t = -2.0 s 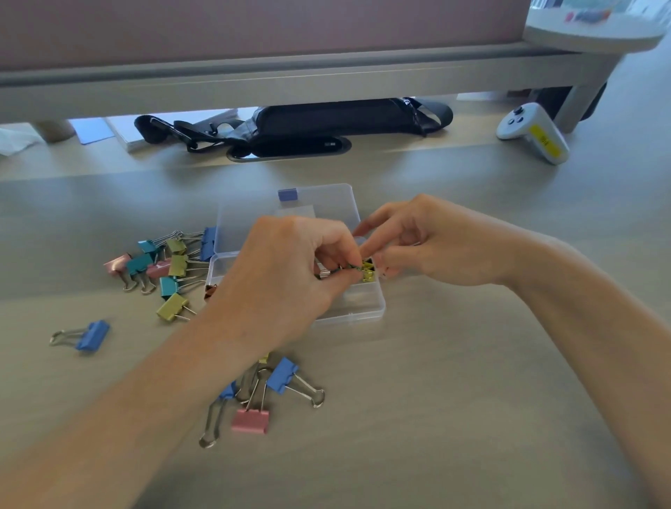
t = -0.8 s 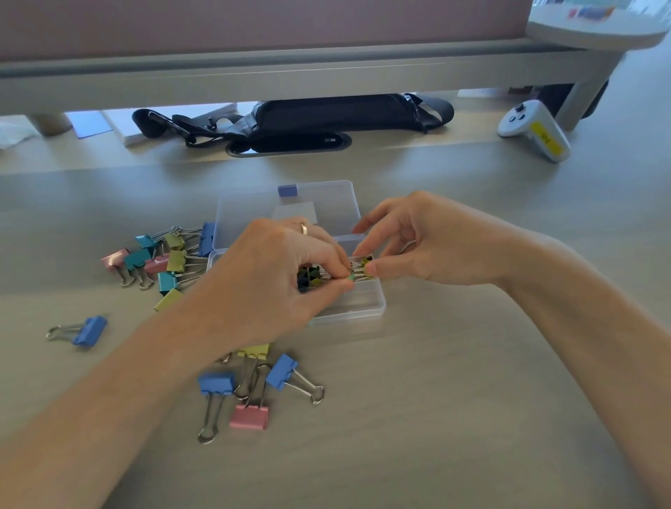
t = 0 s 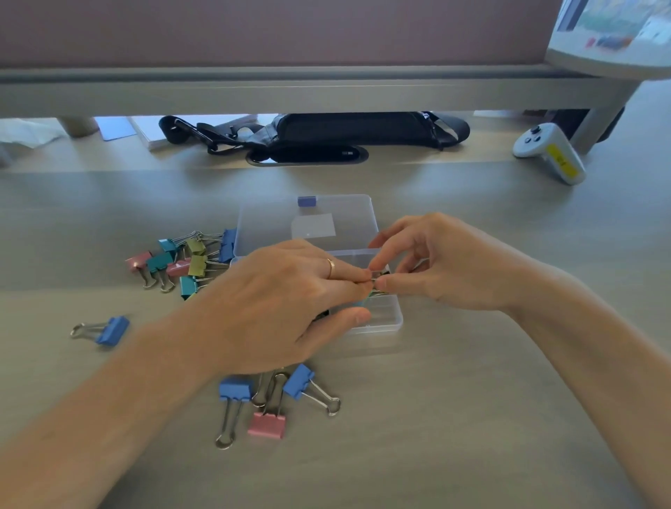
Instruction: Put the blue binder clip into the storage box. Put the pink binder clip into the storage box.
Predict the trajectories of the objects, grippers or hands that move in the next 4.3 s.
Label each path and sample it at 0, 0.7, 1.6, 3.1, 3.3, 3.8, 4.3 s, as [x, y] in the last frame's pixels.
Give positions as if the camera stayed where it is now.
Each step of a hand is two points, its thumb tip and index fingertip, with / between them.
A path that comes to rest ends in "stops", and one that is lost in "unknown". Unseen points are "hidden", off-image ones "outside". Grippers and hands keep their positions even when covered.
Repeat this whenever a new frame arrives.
blue binder clip: [229, 237] [229, 237] hidden [288, 259] [292, 258] hidden hidden
left hand: [366, 309]/[370, 292] [338, 298]/[373, 271] [228, 211]/[256, 199] [293, 243]/[292, 239] [296, 246]/[303, 242] [288, 259]/[314, 243] [262, 272]/[287, 260]
right hand: [370, 284]/[364, 280] [404, 307]/[373, 270] [404, 305]/[381, 261] [389, 326]/[373, 256] [388, 323]/[370, 258] [342, 296]/[326, 246] [287, 288]/[287, 260]

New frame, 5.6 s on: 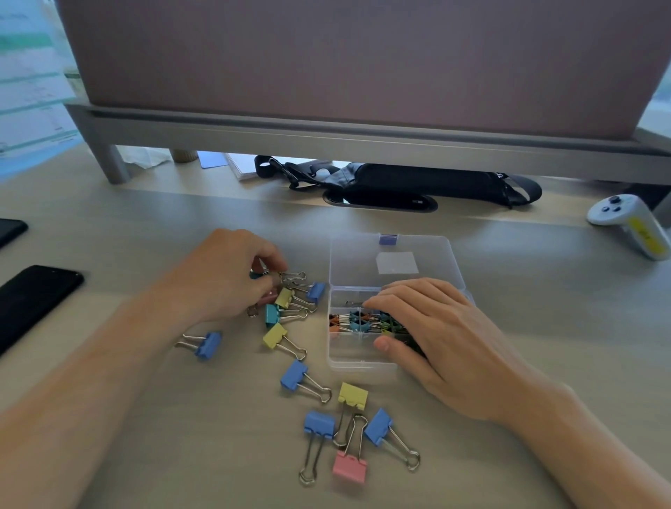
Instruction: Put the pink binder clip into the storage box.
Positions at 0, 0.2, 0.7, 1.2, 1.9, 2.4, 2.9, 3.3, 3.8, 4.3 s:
blue binder clip: [316, 293] [316, 293] [316, 293] [316, 293] [316, 293] [316, 293] [316, 293] [316, 293] [318, 290] [375, 285]
yellow binder clip: [269, 271] [268, 271] [340, 306] [341, 302] hidden hidden [337, 303] stops
left hand: [275, 274]/[285, 269] [278, 272]/[281, 266] [334, 301]/[350, 300] [339, 302]/[357, 279] [324, 300]/[337, 311] [334, 300]/[339, 314] [314, 263]/[337, 268] [299, 275]/[311, 260] [318, 294]/[312, 284] [371, 281]/[373, 275]
right hand: [378, 332]/[368, 308] [377, 333]/[367, 306] [377, 331]/[369, 309] [375, 334]/[365, 306] [374, 332]/[362, 304] [371, 335]/[362, 305] [372, 335]/[365, 309] [371, 337]/[361, 294] [387, 321]/[373, 282] [383, 300]/[374, 268]

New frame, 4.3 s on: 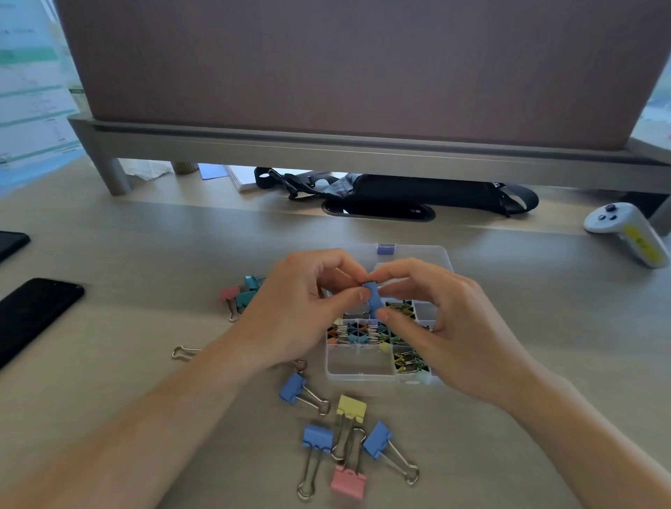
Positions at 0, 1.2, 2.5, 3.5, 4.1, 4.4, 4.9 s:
teal binder clip: [270, 334] [270, 334] [270, 334] [270, 334] [273, 334] [273, 322] [268, 317]
blue binder clip: [372, 297] [370, 313] stops
left hand: [369, 292]/[371, 287] [341, 309]/[370, 305] [267, 286]/[282, 281] [285, 313]/[290, 301] [288, 358]/[299, 333] [282, 342]/[288, 322] [279, 329]/[279, 319]
right hand: [381, 312]/[372, 280] [380, 318]/[379, 301] [381, 320]/[362, 301] stops

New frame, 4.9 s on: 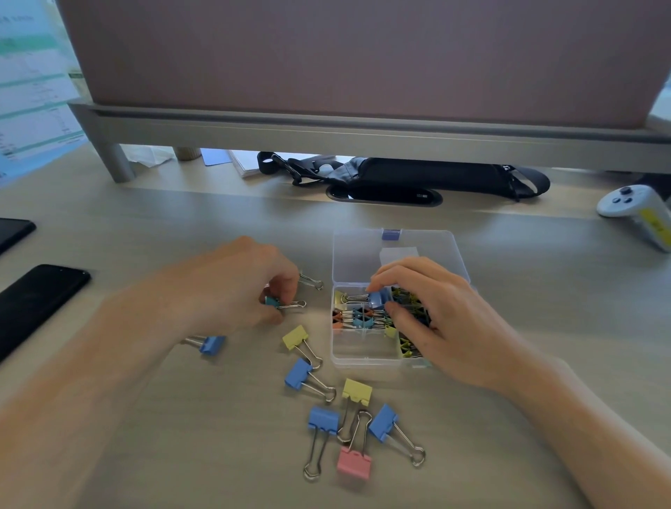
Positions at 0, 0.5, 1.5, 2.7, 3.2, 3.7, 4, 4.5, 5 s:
blue binder clip: [298, 374] [298, 374] [298, 374] [298, 374] [298, 374] [305, 357] [387, 252] [480, 272] [470, 280]
teal binder clip: [273, 301] [356, 272] [350, 296] stops
left hand: [284, 314]/[284, 304] [369, 298]/[361, 271] [346, 300]/[358, 293] [339, 288]/[357, 284] [307, 371]/[322, 339] [312, 382]/[324, 352] [389, 271]/[391, 249] [462, 267]/[462, 256] [440, 268]/[461, 257]
right hand: [392, 301]/[369, 287] [385, 281]/[379, 272] [392, 293]/[363, 293] [398, 292]/[370, 292] [434, 250]/[410, 249] [439, 248]/[413, 246] [423, 266]/[405, 236] [492, 281]/[478, 262] [473, 292]/[467, 271]

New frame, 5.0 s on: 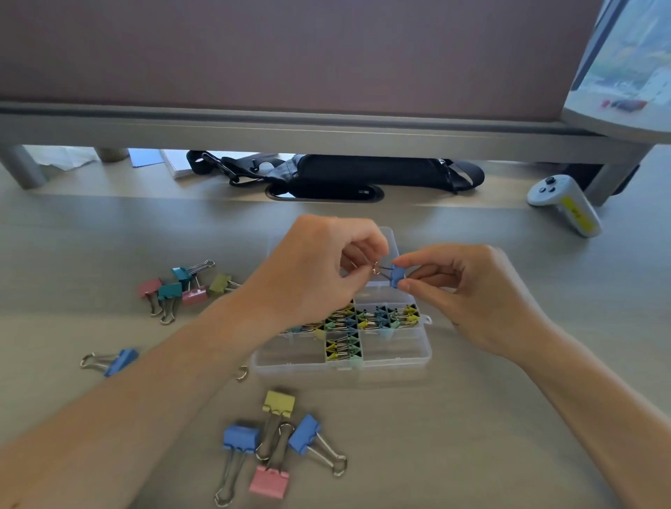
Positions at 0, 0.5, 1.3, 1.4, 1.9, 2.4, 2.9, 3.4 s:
blue binder clip: [397, 276] [383, 281] [362, 299] stops
yellow binder clip: hidden hidden hidden hidden hidden [201, 356] [378, 271] [410, 270]
left hand: [367, 266]/[386, 254] [366, 267]/[378, 265] [359, 279]/[378, 275] [348, 291]/[374, 287] [330, 282]/[364, 284] [218, 380]/[236, 349] [372, 271]/[369, 259] [381, 272]/[392, 267]
right hand: [403, 287]/[396, 268] [389, 295]/[378, 273] [408, 289]/[394, 287] [403, 291]/[385, 290] [395, 306]/[376, 302] [397, 304]/[376, 298] [372, 283]/[371, 258] [411, 283]/[405, 265]

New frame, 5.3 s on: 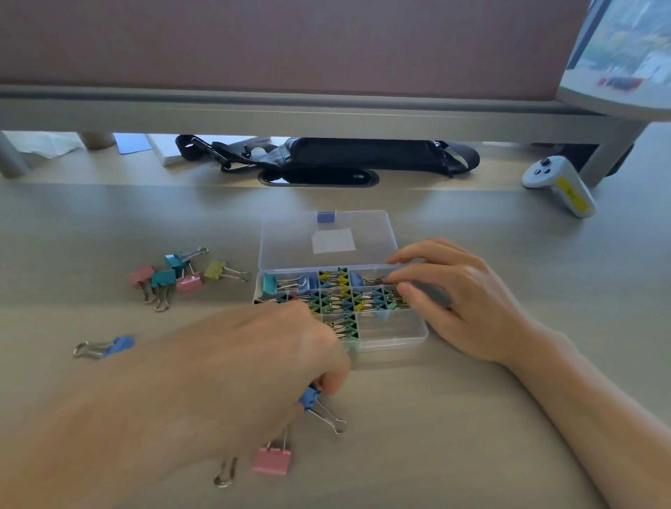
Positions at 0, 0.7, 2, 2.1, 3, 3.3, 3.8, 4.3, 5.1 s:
pink binder clip: [273, 461] [273, 461] [273, 461] [273, 461] [273, 461] [273, 461] [273, 461] [273, 461] [308, 354]
large blue binder clip: [309, 397] [380, 248] [363, 275] [362, 277] stops
left hand: [333, 405]/[377, 381] [390, 265]/[387, 246] [366, 278]/[379, 280] [350, 271]/[372, 265] [325, 279]/[362, 275] [326, 278]/[364, 275] [293, 249]/[323, 245] [302, 261]/[327, 259] [297, 249]/[323, 247]
right hand: [404, 279]/[385, 278] [399, 247]/[396, 248] [387, 274]/[392, 253] [388, 274]/[395, 251] [390, 271]/[392, 260] [396, 271]/[394, 259] [302, 390]/[264, 386] [334, 386]/[284, 380] [311, 360]/[300, 359]

